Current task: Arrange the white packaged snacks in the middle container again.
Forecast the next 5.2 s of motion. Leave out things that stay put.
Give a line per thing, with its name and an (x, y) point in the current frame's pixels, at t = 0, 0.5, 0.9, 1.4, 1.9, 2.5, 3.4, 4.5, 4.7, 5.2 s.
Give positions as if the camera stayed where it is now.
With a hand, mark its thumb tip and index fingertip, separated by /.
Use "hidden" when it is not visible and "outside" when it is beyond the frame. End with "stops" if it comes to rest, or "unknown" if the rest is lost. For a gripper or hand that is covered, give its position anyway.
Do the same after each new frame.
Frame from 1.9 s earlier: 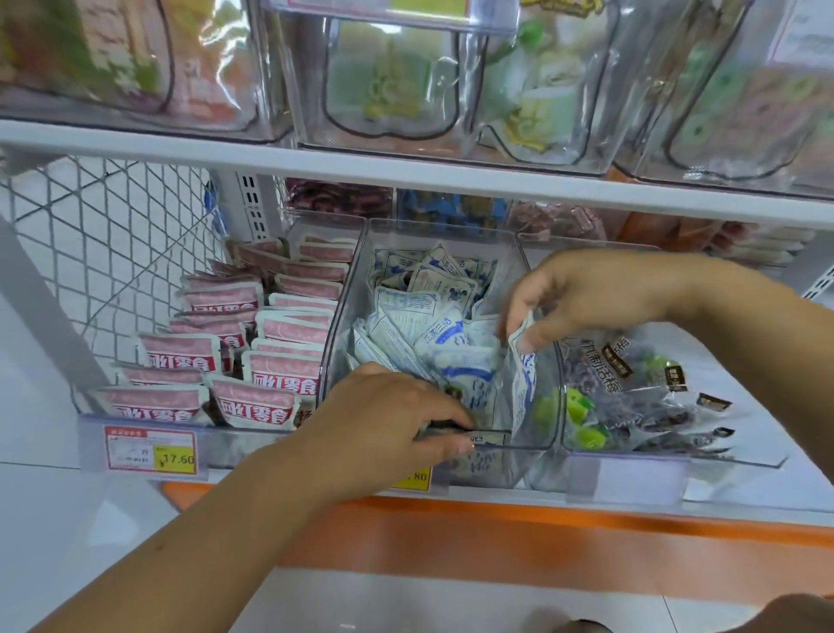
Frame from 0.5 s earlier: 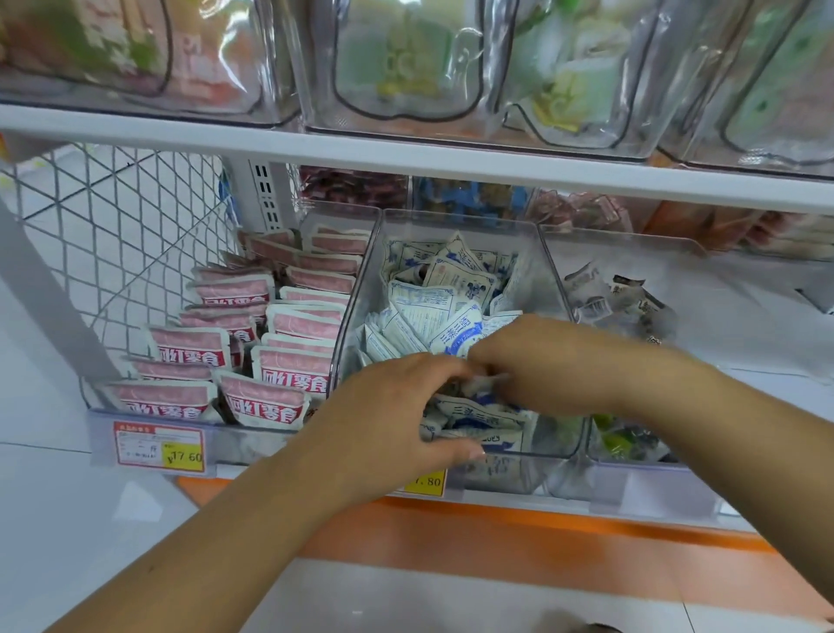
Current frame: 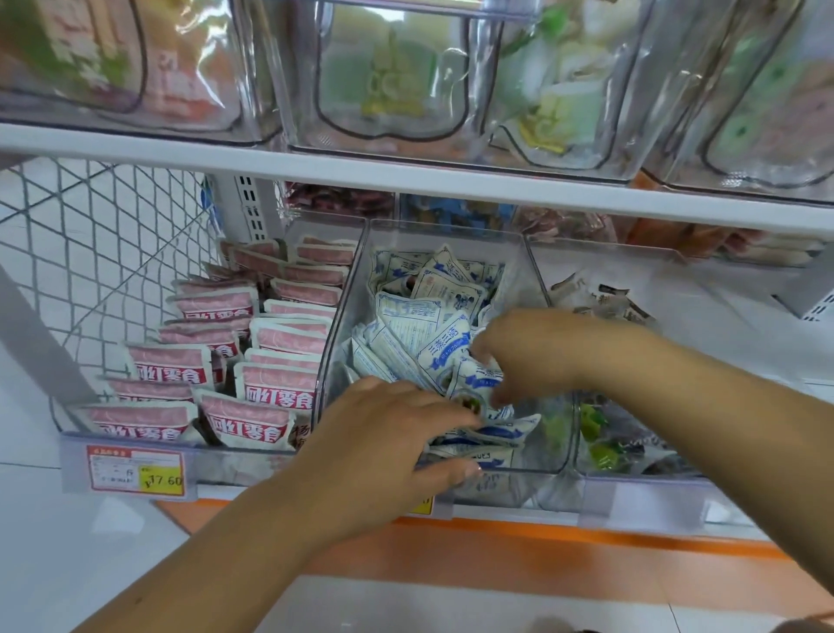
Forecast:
white and blue snack packet: (446, 348) (460, 362) (470, 334) (555, 388) (505, 414) stops
white and blue snack packet: (408, 320) (408, 320) (408, 320) (408, 320) (408, 320) (408, 320) (426, 324) (418, 324) (422, 325) (433, 298)
left hand: (488, 460)/(488, 408) (490, 454)/(492, 372) (485, 454)/(490, 382) (486, 468)/(476, 356) (484, 473)/(472, 346) (432, 444)/(429, 382) (401, 407)/(411, 343) (376, 328)/(393, 311) (382, 316)/(398, 326) (372, 348)/(377, 288)
right hand: (486, 407)/(489, 374) (500, 342)/(464, 346) (467, 353)/(483, 319) (542, 386)/(565, 364) (500, 406)/(503, 399) (466, 391)/(452, 384) (421, 344)/(414, 296) (433, 279)/(402, 309) (421, 321)/(415, 315) (447, 296)/(449, 282)

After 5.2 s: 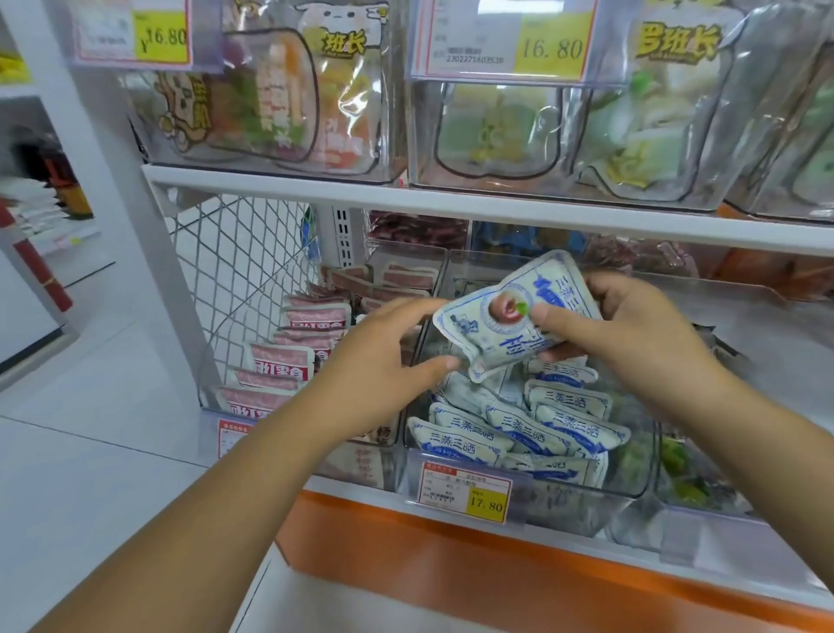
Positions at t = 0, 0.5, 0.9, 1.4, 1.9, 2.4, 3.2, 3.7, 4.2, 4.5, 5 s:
white and blue snack packet: (517, 315) (490, 380) (467, 364) (491, 381) hidden hidden (481, 391) stops
white and blue snack packet: (526, 323) (526, 323) (526, 323) (526, 323) (526, 323) (517, 337) (519, 319) (498, 354) (509, 329) (537, 310) (479, 365)
left hand: (456, 358)/(463, 306) (429, 382)/(438, 327) (442, 390)/(457, 311) (492, 371)/(504, 347) (496, 400)/(505, 381) (493, 389)/(487, 390) (498, 346)/(499, 327) (479, 370)/(487, 281) (472, 382)/(489, 286) (448, 370)/(475, 308) (449, 378)/(480, 302)
right hand: (529, 314)/(530, 302) (487, 378)/(521, 375) (457, 361)/(470, 358) (504, 428)/(510, 394) (547, 433)/(558, 446) (521, 337)/(528, 311) (526, 314)/(516, 308) (493, 363)/(482, 360) (533, 298)/(530, 311) (578, 300)/(567, 299) (487, 398)/(476, 396)

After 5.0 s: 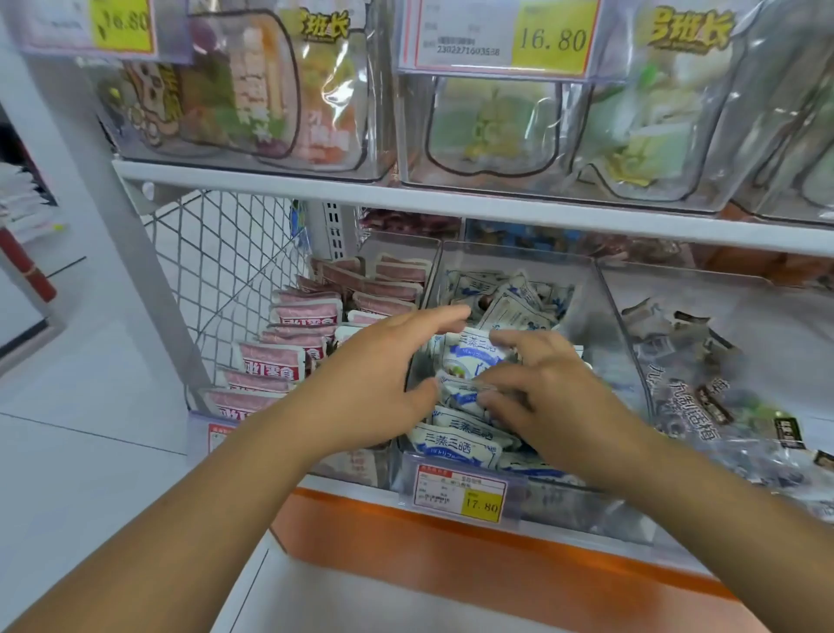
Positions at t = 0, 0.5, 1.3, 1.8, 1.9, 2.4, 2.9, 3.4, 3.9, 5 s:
white and blue snack packet: (472, 365) (486, 389) (486, 389) (486, 389) (486, 389) hidden hidden hidden hidden hidden
white and blue snack packet: (465, 353) (470, 348) (504, 318) (469, 324) (469, 325) (470, 371) (491, 372) (503, 387) stops
white and blue snack packet: hidden hidden hidden hidden hidden hidden hidden (493, 332) (480, 347) (456, 365)
left hand: (441, 379)/(473, 301) (482, 384)/(477, 369) (489, 374)/(476, 312) (463, 323)/(466, 323) (466, 326)/(472, 316) (457, 361)/(468, 328) (507, 379)/(498, 300) (503, 386)/(509, 362) (488, 392)/(507, 375) (490, 386)/(509, 374)
right hand: (480, 397)/(469, 394) (502, 351)/(491, 351) (527, 309)/(541, 250) (502, 322)/(491, 320) (492, 339)/(481, 318) (477, 374)/(477, 328) (524, 331)/(506, 327) (515, 340)/(490, 336) (510, 363)/(483, 347) (475, 389)/(439, 353)

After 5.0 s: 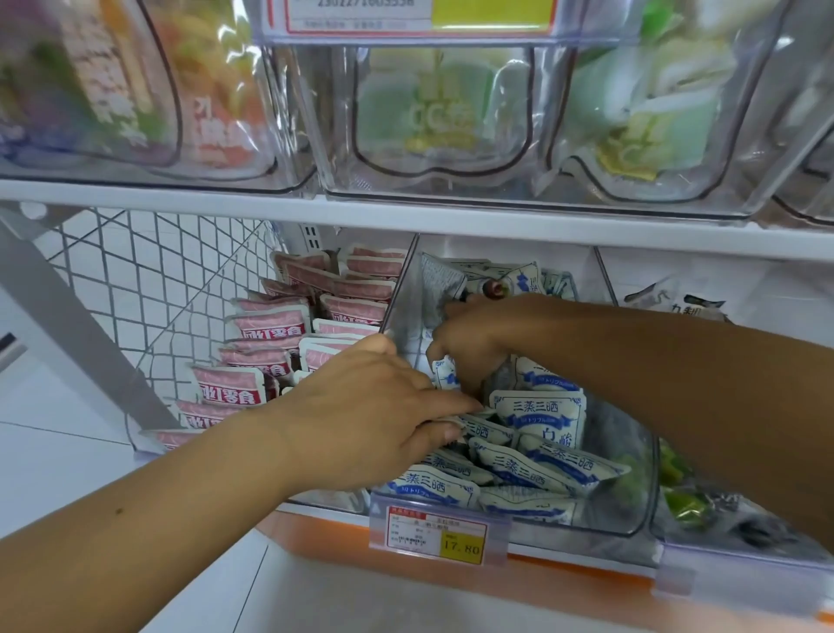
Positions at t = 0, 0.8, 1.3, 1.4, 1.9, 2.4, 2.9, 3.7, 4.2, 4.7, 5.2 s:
white and blue snack packet: (440, 368) (459, 339) (448, 337) (447, 329) (460, 342) (471, 383) (419, 409) (448, 399) (457, 382) (457, 395) (457, 395)
left hand: (467, 418)/(493, 392) (473, 385)/(469, 353) (400, 381)/(403, 319) (395, 383)/(396, 319) (423, 378)/(395, 284) (410, 402)/(415, 335) (410, 429)/(419, 363) (441, 409)/(456, 373) (442, 404)/(445, 385) (457, 400)/(463, 313) (463, 401)/(464, 338)
right hand: (461, 396)/(422, 355) (456, 337)/(455, 287) (459, 295)/(446, 293) (465, 284)/(450, 282) (517, 265)/(512, 260) (475, 397)/(491, 387) (412, 421)/(412, 418) (473, 412)/(474, 404) (477, 391)/(501, 396) (450, 375)/(433, 383) (462, 366)/(456, 374)

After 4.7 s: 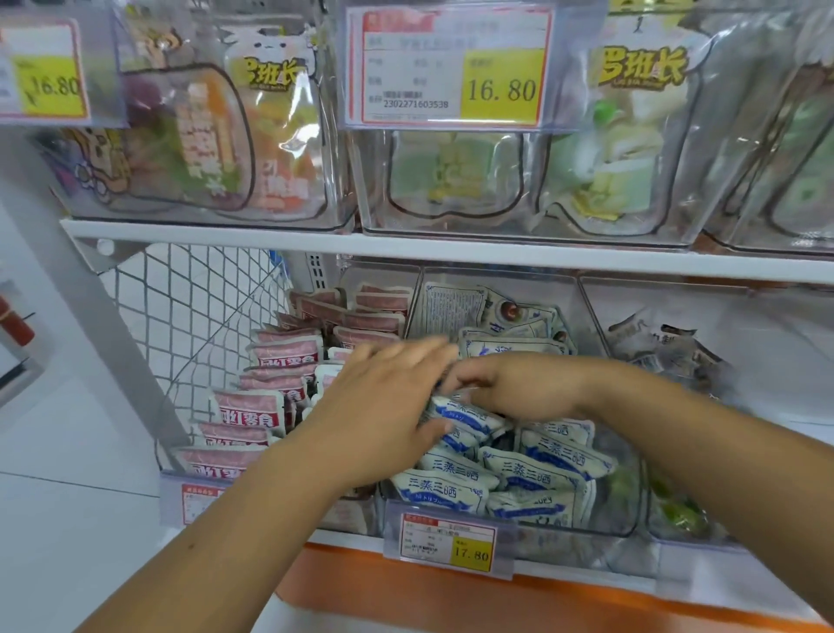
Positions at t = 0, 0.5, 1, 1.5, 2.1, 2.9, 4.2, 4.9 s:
white and blue snack packet: hidden (464, 362) (481, 362) (517, 371) (518, 411) (542, 361) (548, 412) (549, 410)
left hand: (465, 415)/(468, 338) (471, 416)/(468, 361) (470, 408)/(469, 377) (515, 433)/(471, 279) (514, 414)/(458, 419) (504, 440)/(485, 371) (524, 460)/(540, 428) (459, 384)/(483, 360)
right hand: (456, 395)/(441, 404) (465, 389)/(460, 398) (504, 361)/(514, 369) (533, 324)/(530, 338) (582, 321)/(503, 360) (564, 403)/(566, 359) (541, 421)/(537, 424) (501, 383)/(497, 364)

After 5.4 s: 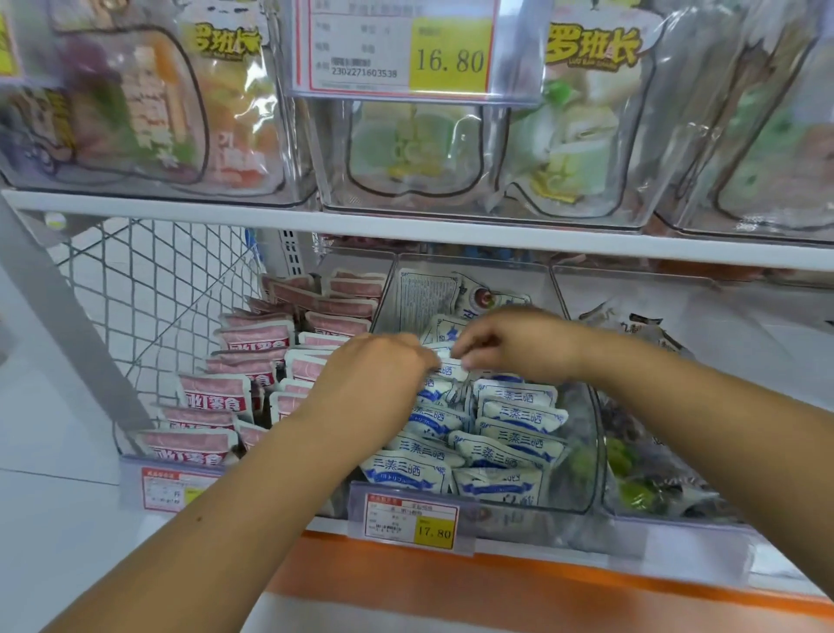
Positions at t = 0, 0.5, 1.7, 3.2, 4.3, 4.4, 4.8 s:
white and blue snack packet: (448, 334) (477, 320) (416, 381) (450, 378) hidden hidden hidden
white and blue snack packet: hidden hidden (467, 335) (467, 335) (473, 335) (474, 338) (470, 317)
left hand: (418, 368)/(449, 349) (467, 373)/(478, 329) (414, 426)/(423, 415) (447, 376)/(445, 341) (447, 379)/(455, 342) stops
right hand: (461, 364)/(457, 362) (504, 329)/(512, 319) (411, 399)/(430, 401) (490, 328)/(486, 319) (491, 371)/(458, 298) (476, 354)/(457, 307) (479, 303)/(479, 279)

